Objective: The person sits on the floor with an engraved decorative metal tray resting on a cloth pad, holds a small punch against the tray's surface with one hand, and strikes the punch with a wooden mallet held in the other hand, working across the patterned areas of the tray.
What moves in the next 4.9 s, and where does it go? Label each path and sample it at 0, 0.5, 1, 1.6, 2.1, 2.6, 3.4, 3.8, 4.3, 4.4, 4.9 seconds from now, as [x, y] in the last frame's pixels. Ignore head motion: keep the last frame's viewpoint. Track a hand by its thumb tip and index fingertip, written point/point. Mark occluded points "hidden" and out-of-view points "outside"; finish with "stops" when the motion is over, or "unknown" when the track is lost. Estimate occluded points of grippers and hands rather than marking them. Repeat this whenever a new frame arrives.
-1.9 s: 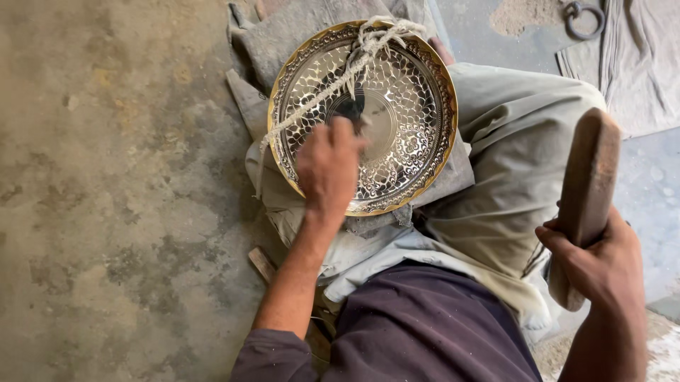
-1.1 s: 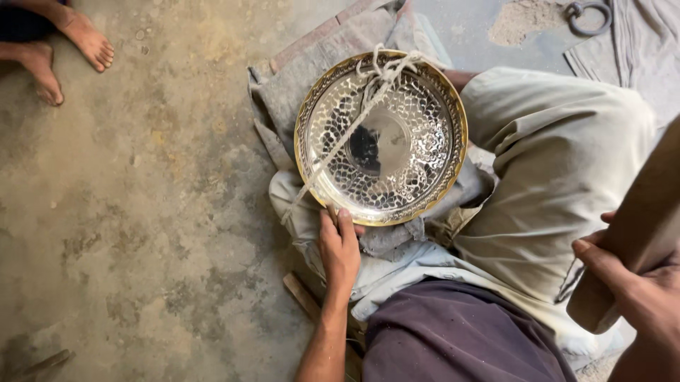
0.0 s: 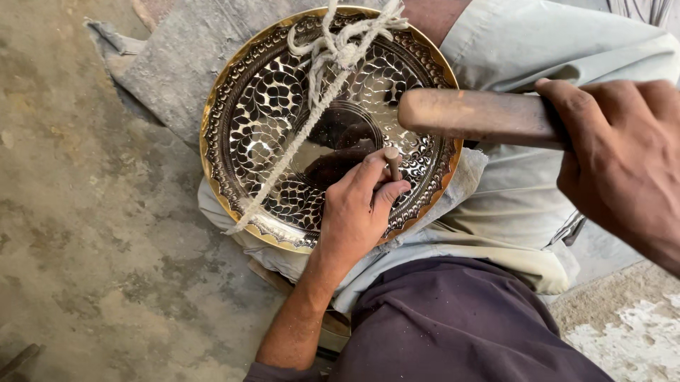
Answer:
wooden mallet: [510, 119] [499, 107] [556, 86] [491, 126] [502, 129] [488, 148] [521, 192] [527, 146] [501, 152] [547, 132] [507, 152]
small metal punch: [393, 163] [394, 164] [395, 165] [394, 169] [394, 170] [391, 177] [418, 180] [398, 179] stops
left hand: [407, 182]/[394, 148] [408, 183]/[397, 158] [405, 184]/[396, 157] [402, 188]/[395, 158] [399, 188]/[394, 157] [401, 189]/[392, 163] [400, 194]/[418, 167] [398, 202]/[397, 170] [397, 204]/[395, 176] stops
right hand: [571, 129]/[549, 75] [564, 123]/[529, 73] [584, 135]/[532, 91] [574, 154]/[540, 103] [559, 160]/[530, 107] [564, 161]/[528, 112] [571, 217]/[566, 174] [580, 175]/[567, 132] [540, 194]/[530, 139] [530, 190]/[533, 127] [541, 192]/[527, 143]

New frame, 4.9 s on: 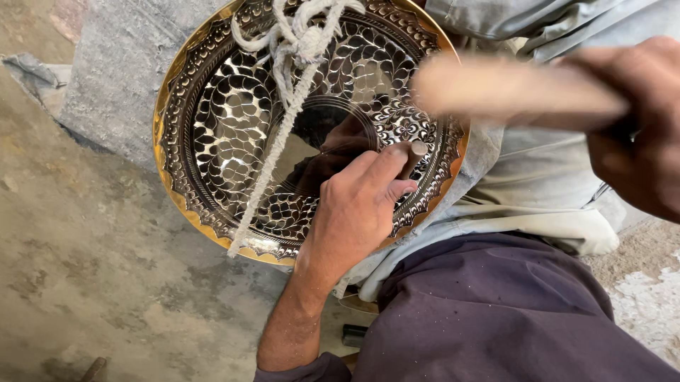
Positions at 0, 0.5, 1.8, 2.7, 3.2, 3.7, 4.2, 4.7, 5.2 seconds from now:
wooden mallet: [537, 93] [519, 126] [583, 165] [557, 70] [638, 41] [646, 48] [634, 53] [541, 75] [569, 86]
small metal punch: [413, 158] [410, 169] [388, 152] [419, 133] [418, 135] [419, 135] [419, 136] stops
left hand: [414, 184]/[409, 153] [411, 182]/[416, 147] [409, 175]/[403, 148] [420, 158]/[418, 120] [422, 160]/[414, 125] [421, 161]/[416, 125] [420, 162]/[417, 126] [415, 161]/[420, 122] [411, 162]/[420, 127]
right hand: [586, 134]/[561, 78] [585, 143]/[576, 85] [606, 200]/[620, 155] [638, 85]/[616, 34] [624, 96]/[606, 48] [611, 100]/[596, 61] [593, 110]/[581, 70] [602, 108]/[573, 74] [611, 117]/[592, 64]

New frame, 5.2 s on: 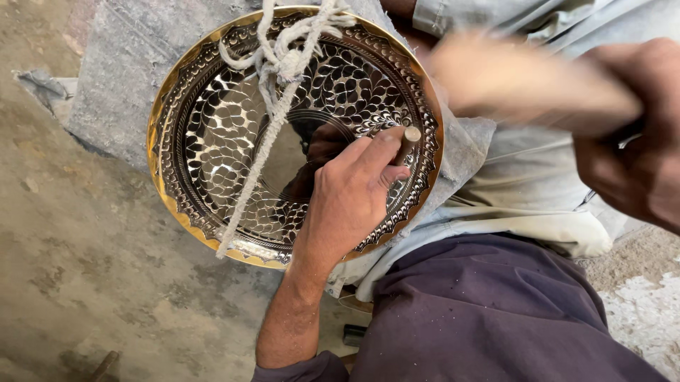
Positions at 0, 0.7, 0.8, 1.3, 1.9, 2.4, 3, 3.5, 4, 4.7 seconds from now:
wooden mallet: [547, 90] [527, 109] [537, 73] [500, 74] [527, 45] [528, 49] [521, 60] [512, 106] [508, 116] [477, 54]
small metal punch: [407, 144] [388, 148] [372, 147] [385, 144] [389, 142] [392, 144] [395, 147] [390, 157] [384, 156] [350, 165]
left hand: [399, 165]/[406, 132] [398, 165]/[389, 139] [389, 161]/[377, 135] [399, 162]/[384, 130] [395, 164]/[385, 132] [396, 166]/[388, 134] [397, 167]/[392, 134] [395, 174]/[388, 146] [385, 169]/[379, 148] [370, 169]/[353, 162]
right hand: [590, 120]/[566, 70] [604, 130]/[569, 71] [618, 103]/[585, 49] [592, 69]/[554, 25] [582, 78]/[553, 38] [568, 94]/[546, 56] [558, 107]/[543, 74] [565, 112]/[558, 78] [577, 133]/[550, 86] [565, 51]/outside

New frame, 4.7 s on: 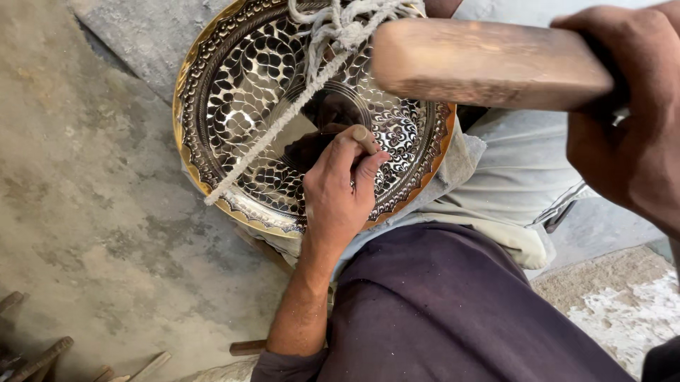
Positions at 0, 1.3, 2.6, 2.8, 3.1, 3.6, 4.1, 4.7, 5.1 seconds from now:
wooden mallet: [515, 66] [486, 54] [478, 84] [516, 76] [603, 62] [607, 122] outside [542, 132] [586, 139]
small metal punch: [365, 141] [369, 139] [377, 129] [381, 112] [275, 203] [254, 250] [244, 267] [229, 295] [242, 280]
left hand: [384, 150]/[369, 139] [384, 149]/[371, 134] [390, 141]/[370, 120] [395, 134]/[377, 117] [305, 206]/[291, 200] [283, 249]/[261, 241] [270, 262]/[247, 257] [252, 284]/[231, 281] [271, 269]/[243, 267]
right hand: [586, 84]/[573, 26] [551, 80]/[510, 35] [547, 85]/[518, 40] [543, 73]/[537, 25] [578, 133]/[612, 82] [563, 137]/[590, 113] outside [536, 93]/[509, 84] [564, 131]/[595, 105]

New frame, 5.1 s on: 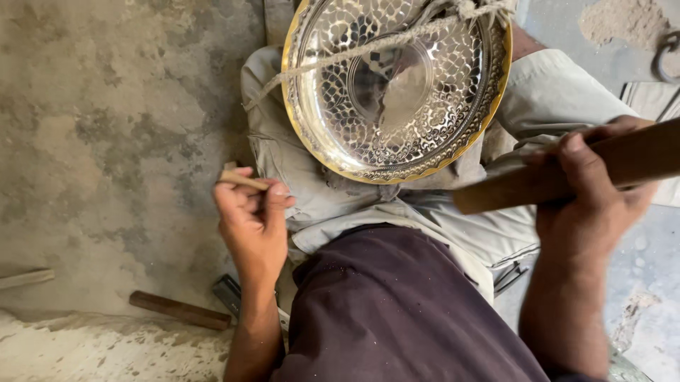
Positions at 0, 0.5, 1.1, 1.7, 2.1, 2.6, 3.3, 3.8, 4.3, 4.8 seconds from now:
wooden mallet: [574, 170] [568, 143] [518, 90] [474, 79] [483, 78] [462, 81] [458, 94] [445, 84] [516, 66] [517, 63]
small metal punch: [246, 181] [405, 120] [380, 150] [387, 153] [388, 152] [389, 150] hidden hidden [379, 146] [379, 144]
left hand: [278, 184]/[252, 172] [416, 134]/[407, 112] [405, 146]/[391, 146] [408, 151]/[396, 150] [410, 147]/[397, 149] [411, 150]/[400, 155] [410, 149]/[399, 148] [405, 155]/[394, 152] [402, 146]/[387, 144] [403, 147]/[388, 143]
right hand: [563, 155]/[586, 149] [550, 187]/[585, 143] [560, 111]/[516, 70] [497, 71]/[456, 43] [500, 73]/[455, 47] [510, 80]/[451, 44] [506, 100]/[466, 64] [504, 82]/[459, 27] [521, 78]/[492, 29] [516, 74]/[484, 34]

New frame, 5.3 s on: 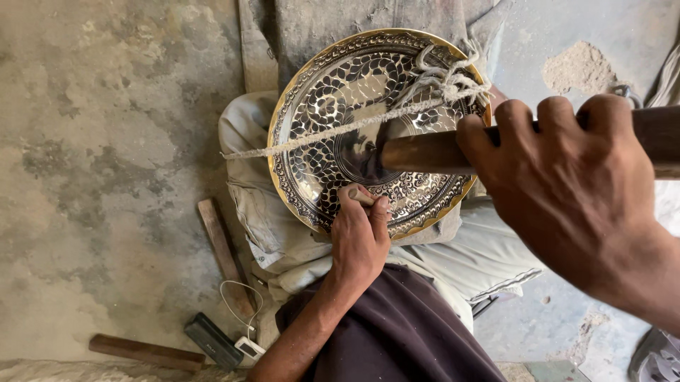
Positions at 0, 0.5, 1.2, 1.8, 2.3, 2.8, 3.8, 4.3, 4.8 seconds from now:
wooden mallet: [510, 146] [448, 163] [470, 159] [459, 159] [438, 163] [371, 121] [528, 216] [517, 228] [516, 245]
small metal punch: [362, 197] [366, 202] [368, 202] hidden hidden [358, 201] [435, 207] [437, 211] [435, 213]
left hand: [386, 198]/[370, 194] [385, 203]/[373, 203] [386, 203]/[375, 203] [387, 203]/[371, 194] [386, 204]/[376, 195] [384, 210]/[371, 209] [419, 225]/[430, 203] [417, 227]/[431, 205] [413, 223]/[430, 207]
right hand: [505, 158]/[496, 122] [476, 157]/[438, 130] [482, 165]/[457, 130] [484, 149]/[454, 127] [481, 159]/[454, 128] [450, 173]/[445, 102] [533, 244]/[551, 220] [510, 250]/[526, 231] [516, 262]/[522, 226]

